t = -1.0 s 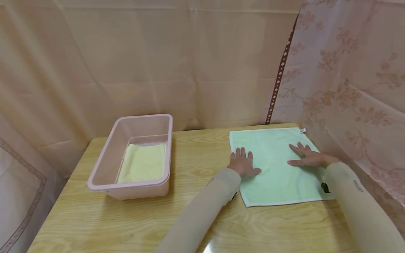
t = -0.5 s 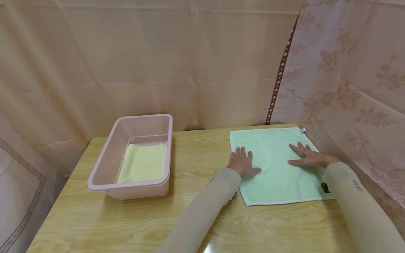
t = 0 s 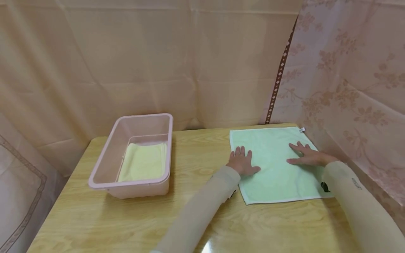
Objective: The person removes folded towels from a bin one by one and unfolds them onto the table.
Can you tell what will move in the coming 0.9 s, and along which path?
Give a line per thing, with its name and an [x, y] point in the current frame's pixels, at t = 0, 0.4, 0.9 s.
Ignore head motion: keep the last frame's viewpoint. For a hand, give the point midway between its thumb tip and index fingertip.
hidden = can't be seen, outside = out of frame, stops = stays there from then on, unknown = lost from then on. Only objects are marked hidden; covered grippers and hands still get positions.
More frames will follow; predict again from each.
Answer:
left hand: [256, 158] [251, 147] unknown
right hand: [289, 152] [287, 140] unknown

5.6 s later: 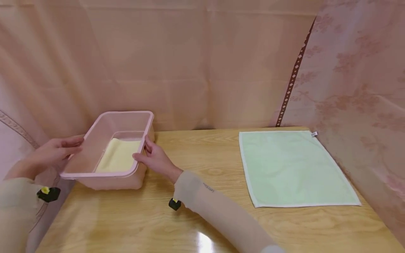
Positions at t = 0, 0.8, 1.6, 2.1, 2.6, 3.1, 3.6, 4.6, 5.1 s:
yellow towel: [120, 155] [120, 155] [120, 157] [121, 158] [121, 158] [120, 157] [121, 157] [124, 142] [131, 134]
left hand: [87, 141] [115, 125] [126, 144] [125, 145] [125, 148] [122, 149] [122, 149] [127, 126] [132, 118]

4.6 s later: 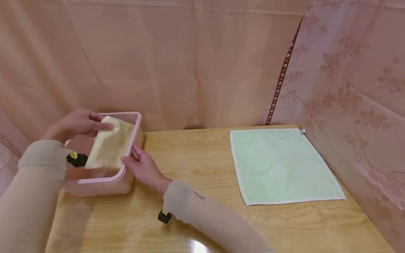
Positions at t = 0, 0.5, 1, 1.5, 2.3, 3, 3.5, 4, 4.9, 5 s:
yellow towel: [110, 143] [116, 135] [121, 125] [140, 122] [178, 128] [202, 130] [207, 137] [210, 139] [210, 143] [210, 143]
left hand: [114, 127] [120, 118] [125, 107] [146, 106] [159, 107] [186, 128] [190, 135] [193, 135] [194, 140] [194, 141]
right hand: [127, 148] [130, 148] [150, 131] [164, 128] [197, 122] [213, 120] [217, 126] [223, 131] [226, 134] [226, 134]

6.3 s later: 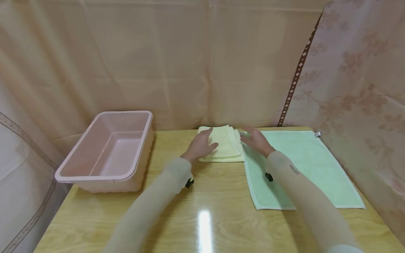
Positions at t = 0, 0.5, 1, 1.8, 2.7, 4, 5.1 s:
yellow towel: [220, 144] [220, 144] [220, 144] [220, 144] [220, 144] [216, 145] [211, 145]
left hand: [215, 136] [234, 148] [237, 152] [237, 150] [232, 142] [196, 135] [184, 140]
right hand: [241, 132] [238, 141] stops

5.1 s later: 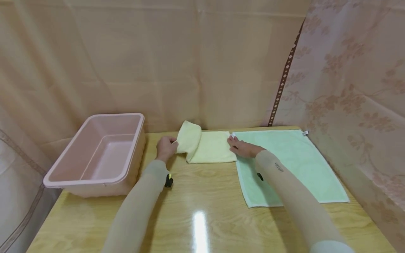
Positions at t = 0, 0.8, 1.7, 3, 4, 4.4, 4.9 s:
yellow towel: [204, 146] [195, 147] stops
left hand: [176, 141] [159, 149] [169, 144] [169, 145] [168, 137] [171, 136] [172, 139]
right hand: [229, 143] [230, 143] [230, 143] [227, 133] [220, 135] [216, 135] [209, 147]

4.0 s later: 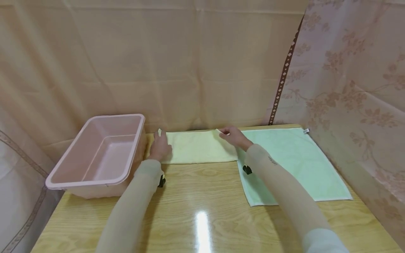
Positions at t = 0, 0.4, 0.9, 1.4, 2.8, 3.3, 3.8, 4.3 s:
yellow towel: [197, 147] [197, 147] [196, 148] [196, 148] [194, 157] [193, 169] stops
left hand: [168, 137] [171, 136] [173, 139] [167, 137] [169, 188] [149, 205] [153, 203] [171, 184]
right hand: [220, 134] [217, 134] [210, 147] [208, 150] [224, 179] [238, 191] [241, 194] [229, 175]

